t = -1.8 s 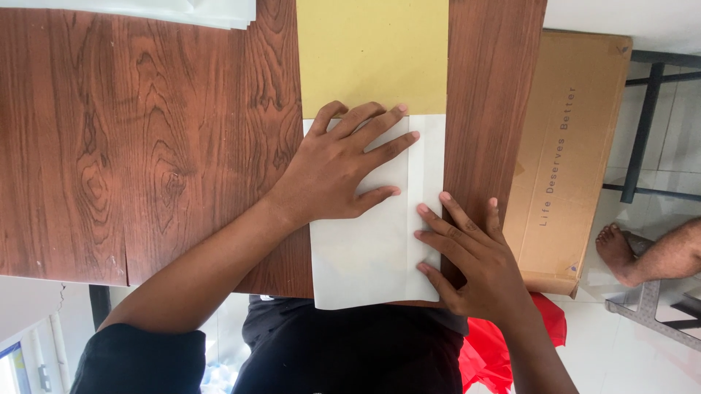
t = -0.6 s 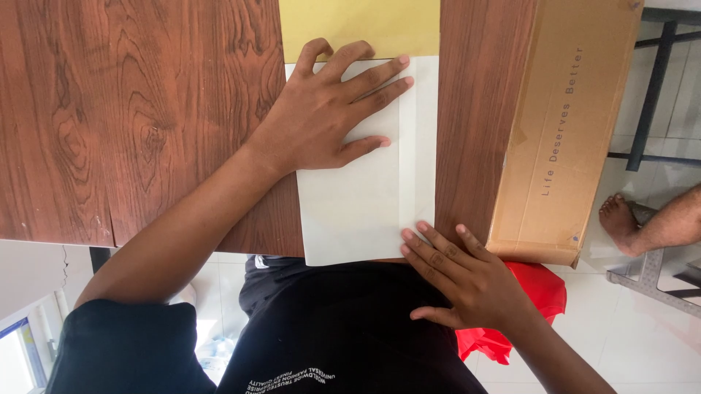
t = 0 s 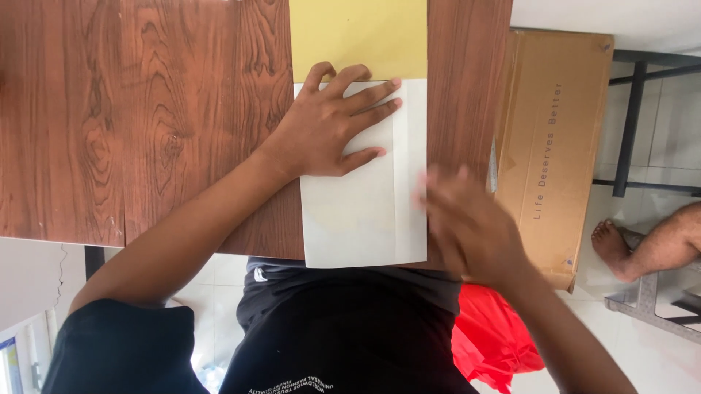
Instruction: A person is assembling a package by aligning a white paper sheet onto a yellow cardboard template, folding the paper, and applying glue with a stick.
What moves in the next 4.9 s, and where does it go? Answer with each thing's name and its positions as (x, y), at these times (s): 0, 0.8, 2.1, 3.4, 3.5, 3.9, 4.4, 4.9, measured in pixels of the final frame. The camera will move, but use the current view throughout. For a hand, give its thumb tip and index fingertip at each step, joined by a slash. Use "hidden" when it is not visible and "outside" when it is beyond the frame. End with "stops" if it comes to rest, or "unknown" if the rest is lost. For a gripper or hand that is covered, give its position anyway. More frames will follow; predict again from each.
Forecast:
white paper sheet: (363, 177) (362, 180) (347, 191) (355, 179) (350, 183) (355, 188) (348, 186) (348, 187)
left hand: (388, 149)/(395, 102) (381, 148)/(392, 111) (373, 149)/(383, 103) (354, 139)/(362, 108) (353, 141)/(363, 110) (353, 143)/(363, 111) (350, 142)/(361, 109) (351, 142)/(352, 116)
right hand: (438, 221)/(419, 197) (411, 183)/(403, 148) (404, 316)/(402, 286) (483, 116)/(477, 114) (514, 66)/(501, 72) outside outside outside

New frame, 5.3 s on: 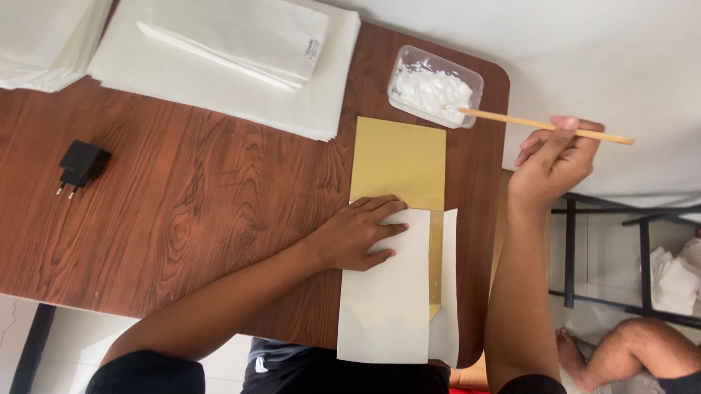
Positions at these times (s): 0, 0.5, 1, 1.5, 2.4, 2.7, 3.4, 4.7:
wooden glue brush: (541, 125) (539, 304) (502, 302) (508, 300) (510, 296) (514, 291) (527, 297) (537, 254)
left hand: (393, 251)/(403, 229) (397, 250)/(406, 227) (399, 251)/(407, 220) (399, 250)/(407, 220) (402, 249)/(410, 218) (402, 249)/(411, 216) (409, 248)/(415, 218) (414, 296)/(412, 211)
right hand: (586, 126)/(562, 128) (583, 338)/(580, 329) (536, 335)/(510, 316) (545, 329)/(526, 310) (545, 321)/(513, 309) (548, 309)/(523, 296) (573, 342)/(552, 318) (579, 266)/(536, 260)

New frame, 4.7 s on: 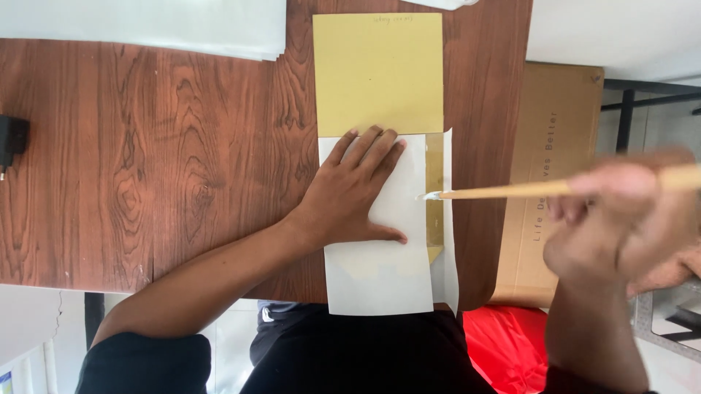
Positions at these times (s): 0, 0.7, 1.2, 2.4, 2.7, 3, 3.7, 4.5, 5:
wooden glue brush: (564, 187) (530, 236) (527, 287) (526, 300) (523, 301) (528, 294) (550, 184) (534, 254) (557, 245)
left hand: (409, 244)/(399, 142) (410, 246)/(400, 144) (410, 246)/(401, 144) (408, 246)/(397, 145) (408, 245)/(398, 144) (408, 245)/(399, 144) (407, 246)/(399, 144) (409, 247)/(401, 145) (407, 259)/(400, 142)
right hand: (627, 202)/(564, 193) (563, 246)/(542, 230) (567, 328)/(529, 290) (570, 352)/(533, 310) (558, 342)/(520, 303) (558, 322)/(525, 289) (574, 185)/(539, 177) (561, 287)/(540, 255) (624, 275)/(573, 238)

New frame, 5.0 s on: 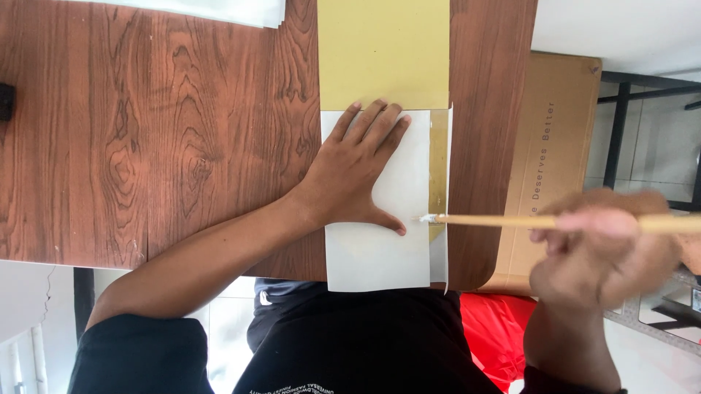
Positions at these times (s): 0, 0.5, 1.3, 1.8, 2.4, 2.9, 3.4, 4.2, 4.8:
wooden glue brush: (559, 222) (552, 244) outside outside outside outside outside (581, 270) (522, 290)
left hand: (406, 239)/(403, 118) (406, 240)/(402, 120) (404, 240)/(400, 122) (403, 237)/(401, 129) (403, 241)/(396, 131) (403, 240)/(397, 129) (402, 239)/(396, 127) (406, 238)/(398, 124) (407, 238)/(401, 123)
right hand: (626, 248)/(573, 216) (584, 266)/(553, 238) outside outside outside outside outside (627, 293)/(665, 328) (561, 330)/(532, 305)

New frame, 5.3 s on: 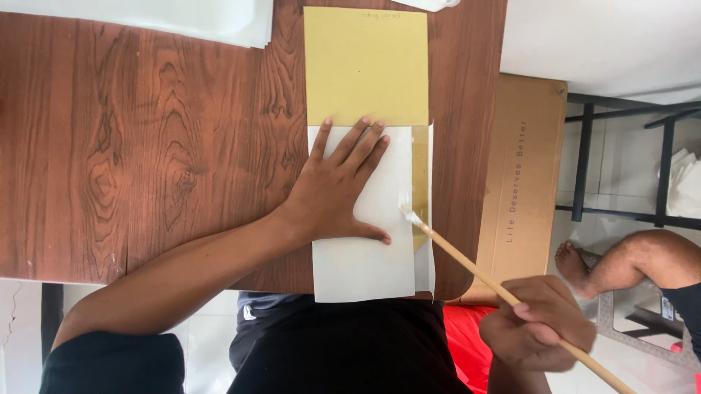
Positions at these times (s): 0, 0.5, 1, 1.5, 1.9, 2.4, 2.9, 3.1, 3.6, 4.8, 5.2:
wooden glue brush: (513, 301) (521, 305) (524, 301) (539, 283) (545, 295) (545, 282) (548, 254) (543, 221) (522, 321) (520, 335) (517, 325)
right hand: (549, 324)/(524, 306) (572, 335)/(541, 309) (578, 334)/(540, 308) (577, 311)/(547, 283) (587, 317)/(557, 292) (588, 303)/(561, 282) (577, 238)/(554, 255) (557, 207)/(529, 219) (563, 343)/(529, 323) (574, 367)/(537, 349) (572, 356)/(536, 342)

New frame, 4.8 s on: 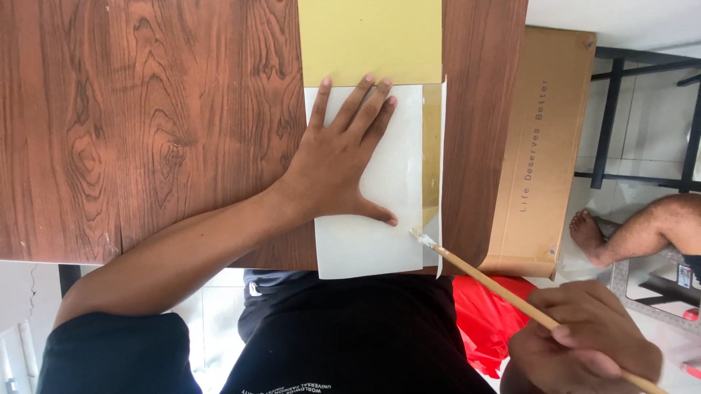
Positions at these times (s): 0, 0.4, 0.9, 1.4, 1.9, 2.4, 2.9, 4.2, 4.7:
wooden glue brush: (542, 318) (539, 309) (544, 311) (539, 308) (545, 320) (574, 280) outside outside (524, 325)
left hand: (400, 227)/(391, 98) (399, 228)/(391, 98) (398, 228)/(390, 99) (400, 228)/(390, 98) (399, 227)/(391, 99) (398, 227)/(391, 98) (400, 228)/(388, 116) (392, 227)/(391, 116) (387, 229)/(385, 117)
right hand: (606, 356)/(560, 332) (605, 345)/(560, 326) (619, 353)/(565, 325) (599, 343)/(552, 324) (607, 363)/(566, 332) outside/(654, 314) outside outside/(684, 35) outside/(611, 374)

